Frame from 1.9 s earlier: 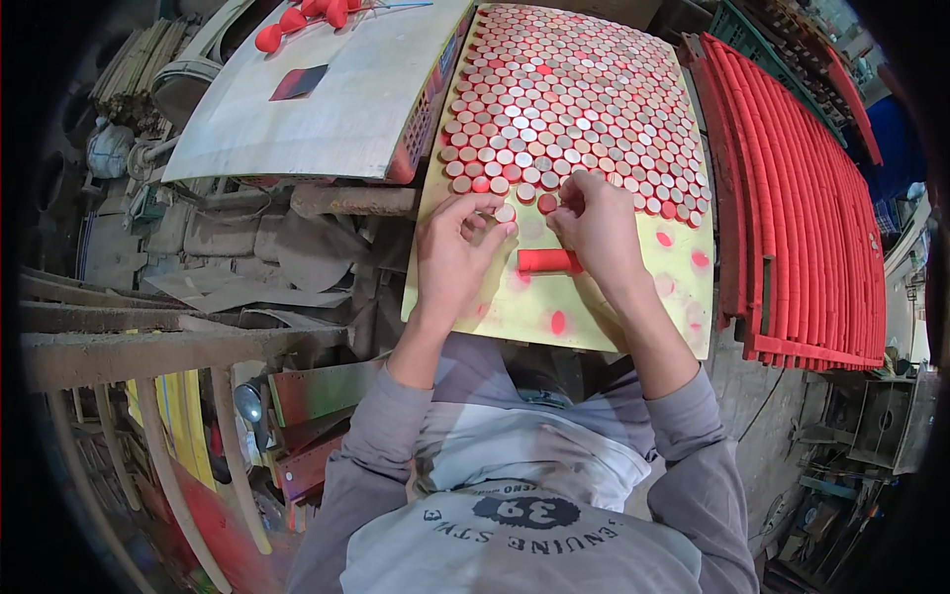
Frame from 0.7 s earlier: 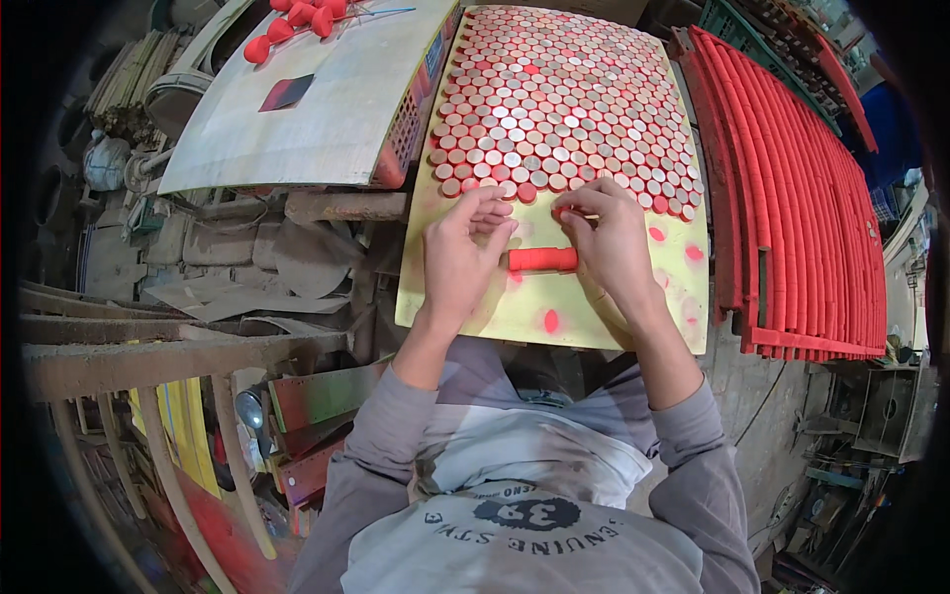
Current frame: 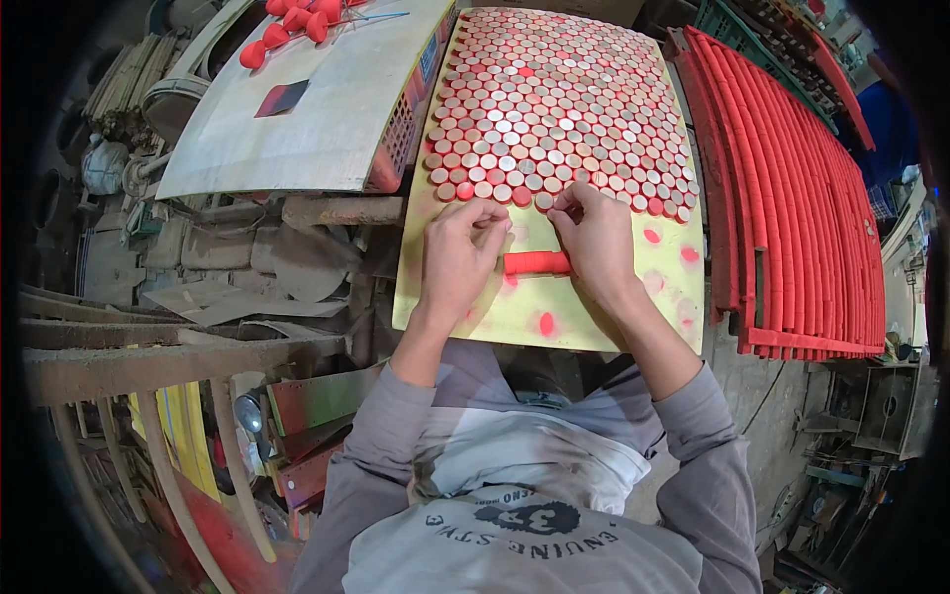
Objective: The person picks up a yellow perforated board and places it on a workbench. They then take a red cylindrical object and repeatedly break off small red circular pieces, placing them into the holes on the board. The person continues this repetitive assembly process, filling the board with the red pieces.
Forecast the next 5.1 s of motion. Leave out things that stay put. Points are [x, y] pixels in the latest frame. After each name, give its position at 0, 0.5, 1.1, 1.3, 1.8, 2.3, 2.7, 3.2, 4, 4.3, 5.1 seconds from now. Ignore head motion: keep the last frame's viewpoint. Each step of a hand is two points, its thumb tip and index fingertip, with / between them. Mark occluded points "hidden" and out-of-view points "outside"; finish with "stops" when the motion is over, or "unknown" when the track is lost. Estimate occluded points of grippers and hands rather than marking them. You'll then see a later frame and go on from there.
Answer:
red cylinder of stacked discs: [536, 263] [536, 263] [541, 267] [538, 267] [537, 265] [552, 249] [551, 239] [522, 253] [480, 269] [480, 274] [609, 314]
red disc with pale top: hidden hidden hidden hidden hidden hidden [575, 222] [575, 231] [560, 199] stops
left hand: [502, 224]/[499, 216] [508, 228]/[497, 218] [551, 286]/[549, 256] [553, 284]/[553, 256] [558, 281]/[560, 251] [582, 266]/[585, 234] [582, 242]/[582, 211] [566, 259]/[562, 230] [509, 277]/[507, 247] [510, 284]/[507, 252] [654, 359]/[664, 323]
right hand: [556, 215]/[562, 211] [551, 215]/[558, 212] [569, 284]/[567, 261] [569, 283]/[565, 259] [575, 276]/[570, 253] [591, 255]/[585, 239] [592, 229]/[587, 218] [599, 246]/[606, 226] [570, 214]/[583, 211] [553, 226]/[579, 219] [668, 347]/[667, 325]

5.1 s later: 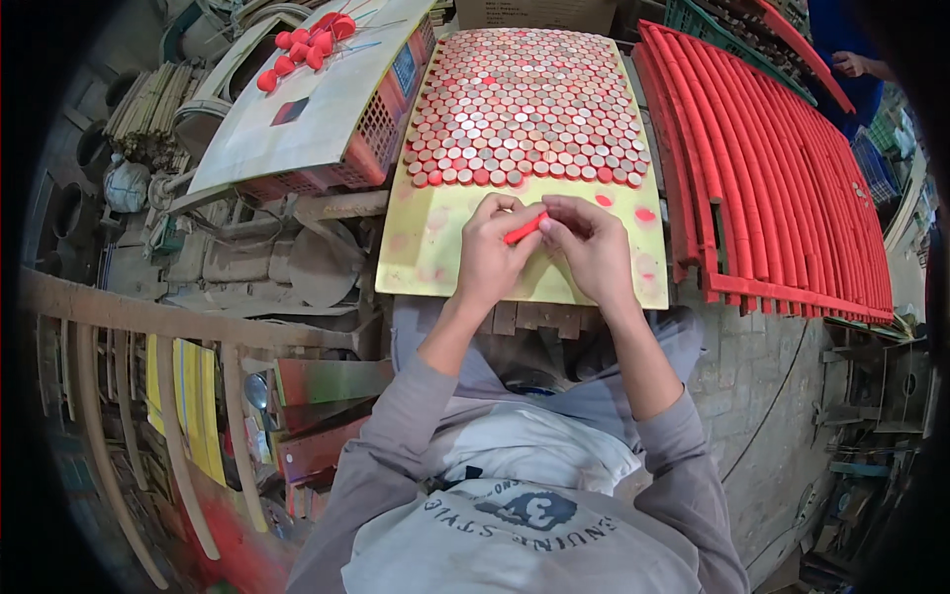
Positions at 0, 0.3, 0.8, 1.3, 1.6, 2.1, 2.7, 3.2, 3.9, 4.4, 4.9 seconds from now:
red cylinder of stacked discs: [524, 229] [481, 229] [454, 205] [453, 200] [465, 194] [511, 193] [481, 191] [478, 195] [494, 192] [503, 192] [499, 185]
red disc with pale top: [543, 220] [537, 192] [518, 173] [518, 168] stops
red disc with pale top: hidden hidden hidden hidden hidden [533, 199] [543, 168] stops
red disc with pale top: hidden hidden hidden hidden hidden hidden hidden hidden [506, 187] [528, 184] [559, 173]
left hand: [538, 235]/[535, 200] [507, 229]/[490, 213] [468, 207]/[463, 188] [469, 204]/[463, 186] [479, 199]/[473, 177] [515, 200]/[516, 178] [490, 194]/[491, 177] [487, 200]/[488, 182] [505, 197]/[503, 178] [521, 195]/[521, 173] [513, 191]/[511, 171]
right hand: [547, 222]/[547, 209] [537, 195]/[546, 183] [507, 179]/[519, 170] [514, 166]/[523, 161] [522, 165]/[532, 159] [523, 195]/[524, 186] [536, 175]/[549, 158] [533, 166]/[537, 161] [531, 171]/[537, 164] [528, 185]/[527, 179] [554, 180]/[558, 163]

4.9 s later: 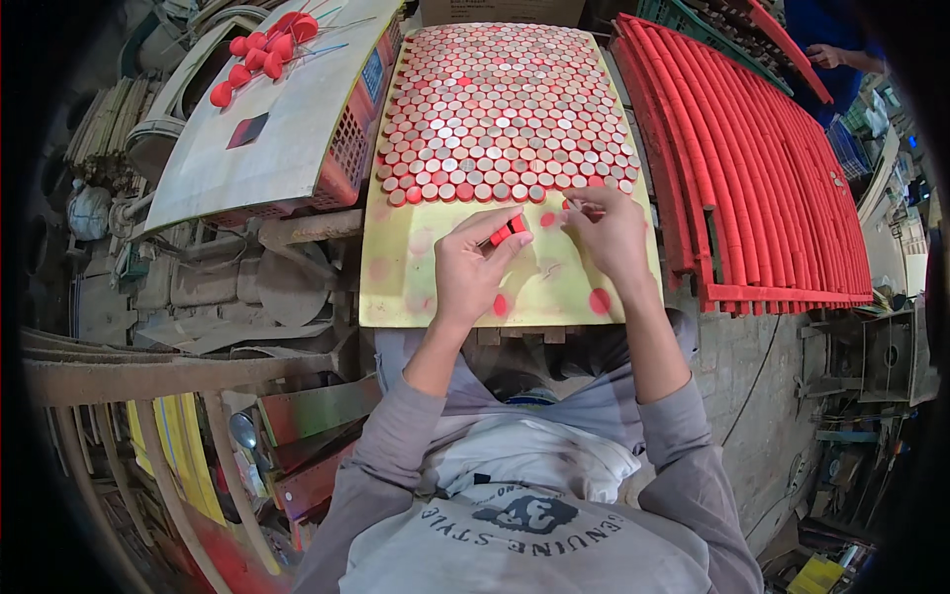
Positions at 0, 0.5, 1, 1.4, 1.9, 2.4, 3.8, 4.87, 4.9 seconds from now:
red cylinder of stacked discs: [508, 230] [503, 231] [527, 243] [521, 263] [513, 251] [570, 256] [587, 285] [543, 278] [543, 281]
red disc with pale top: [568, 205] [551, 190] stops
red disc with pale top: hidden hidden [547, 237] [577, 207] [576, 187] stops
left hand: [526, 238]/[521, 211] [519, 240]/[514, 212] [548, 251]/[543, 226] [546, 269]/[543, 239] [538, 263]/[537, 232] [557, 241]/[551, 206] [587, 293]/[588, 268] [523, 248]/[543, 288] [525, 253]/[544, 291]
right hand: [565, 216]/[568, 194] [561, 199]/[565, 181] [550, 237]/[551, 219] [585, 215]/[594, 192] [586, 199]/[592, 180] [573, 256]/[569, 226] [600, 247]/[577, 287] [605, 207]/[621, 197] [605, 209]/[621, 196]

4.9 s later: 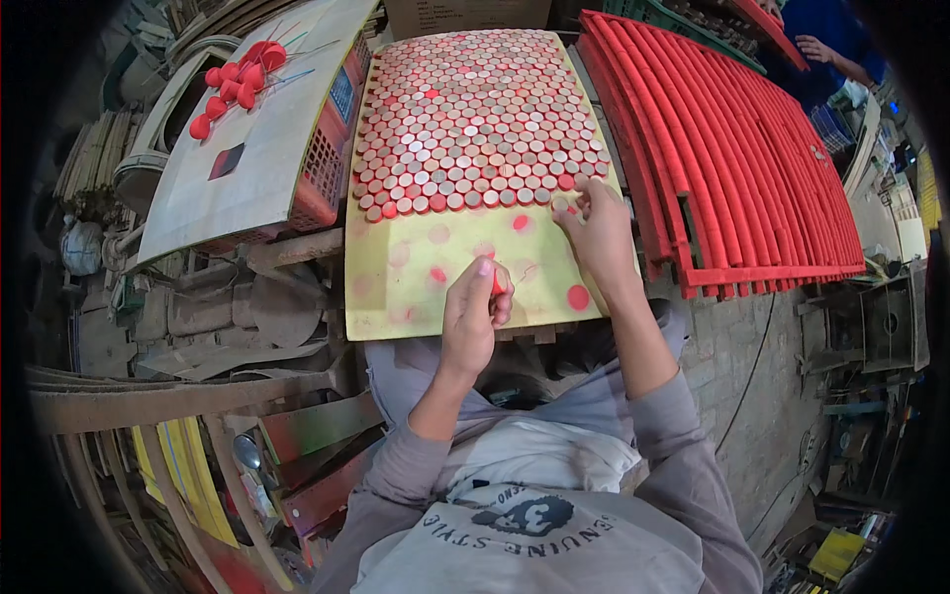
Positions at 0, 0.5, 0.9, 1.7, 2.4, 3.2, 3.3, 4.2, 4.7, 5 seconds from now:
red disc with pale top: [560, 203] [560, 191] [560, 188] [593, 191] hidden hidden hidden hidden hidden hidden
left hand: [475, 258]/[499, 293] [478, 255]/[497, 286] [485, 258]/[505, 287] [572, 223]/[565, 207] [573, 201]/[557, 179] [575, 203]/[548, 150] [573, 203]/[545, 149] [578, 197]/[552, 146] [619, 220]/[607, 174] [614, 219]/[606, 183]
right hand: [564, 206]/[580, 191] [571, 201]/[579, 184] [566, 197]/[577, 180] [596, 207]/[607, 191] [600, 193]/[610, 180] [598, 197]/[606, 188] [598, 197]/[605, 186] [625, 197]/[644, 182] [702, 170]/[722, 173] [709, 170]/[725, 170]

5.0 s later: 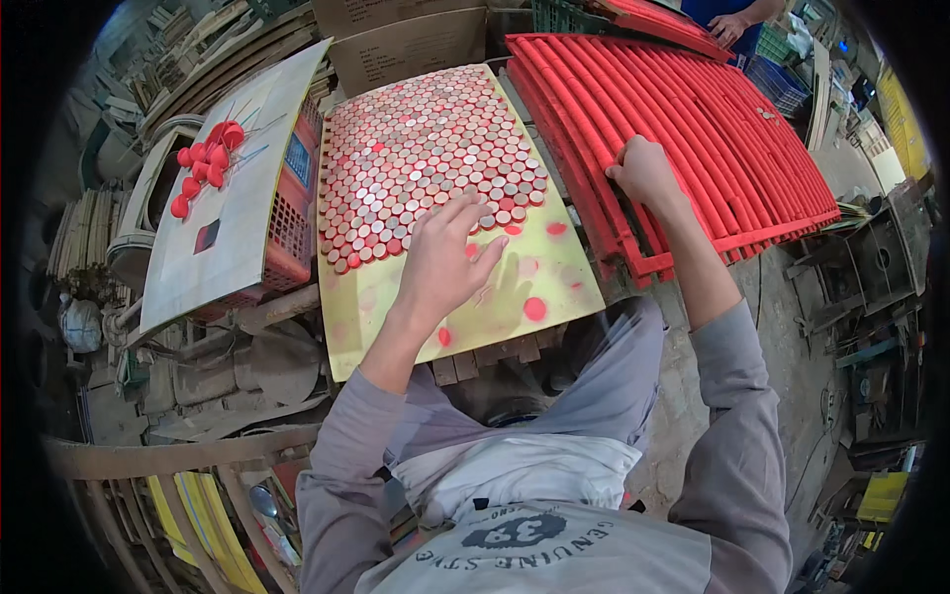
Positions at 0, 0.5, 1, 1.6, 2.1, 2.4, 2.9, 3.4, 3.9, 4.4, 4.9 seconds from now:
short red stack of discs: hidden [494, 228] [453, 276] [469, 274] [484, 270] [481, 278] [461, 320] [457, 322] [473, 346] [468, 418] [500, 328]
red disc with pale top: hidden hidden hidden [494, 291] [478, 286] [466, 283] [451, 290] stops
left hand: [498, 242]/[486, 213] [502, 250]/[490, 214] [449, 288]/[448, 263] [468, 287]/[464, 258] [460, 287]/[458, 266] [455, 288]/[446, 267] [466, 334]/[459, 304] [466, 331]/[456, 302] [481, 354]/[469, 325] [476, 426]/[461, 412] [474, 414]/[480, 422]
right hand: [607, 171]/[624, 166] [508, 223]/[501, 210] [453, 280]/[455, 267] [467, 275]/[471, 263] [486, 276]/[484, 262] [483, 284]/[482, 270] [463, 323]/[458, 314] [461, 320]/[456, 317] [473, 328]/[483, 344] [469, 395]/[478, 420] [485, 402]/[491, 424]

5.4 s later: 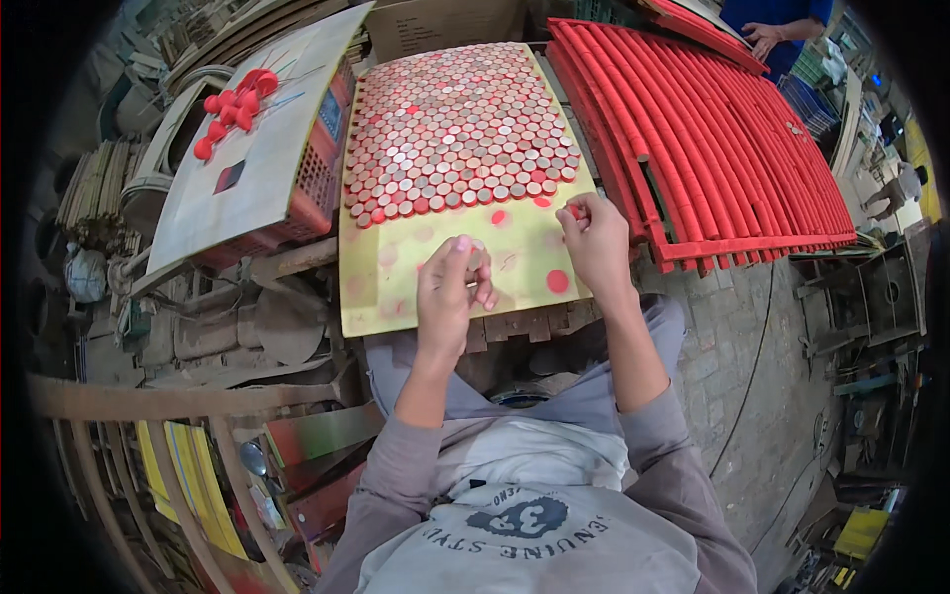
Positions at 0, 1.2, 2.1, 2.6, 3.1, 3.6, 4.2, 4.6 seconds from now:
short red stack of discs: [574, 212] [577, 162] [556, 170] [546, 166] [500, 179] [500, 179] hidden hidden
red disc with pale top: [476, 257] [476, 257] [450, 264] [413, 260] [339, 240] [334, 229] [328, 218] [328, 218]
left hand: [457, 237]/[478, 268] [514, 212]/[521, 225] [429, 225]/[435, 211] [396, 237]/[388, 225] [324, 247]/[307, 226] [330, 234]/[308, 219] [334, 227]/[315, 205] [425, 209]/[415, 163]
right hand: [563, 208]/[570, 211] [573, 166]/[579, 157] [556, 173]/[567, 163] [546, 175]/[560, 158] [507, 204]/[517, 184] [490, 221]/[497, 204] [491, 203]/[506, 163] [453, 201]/[451, 146]

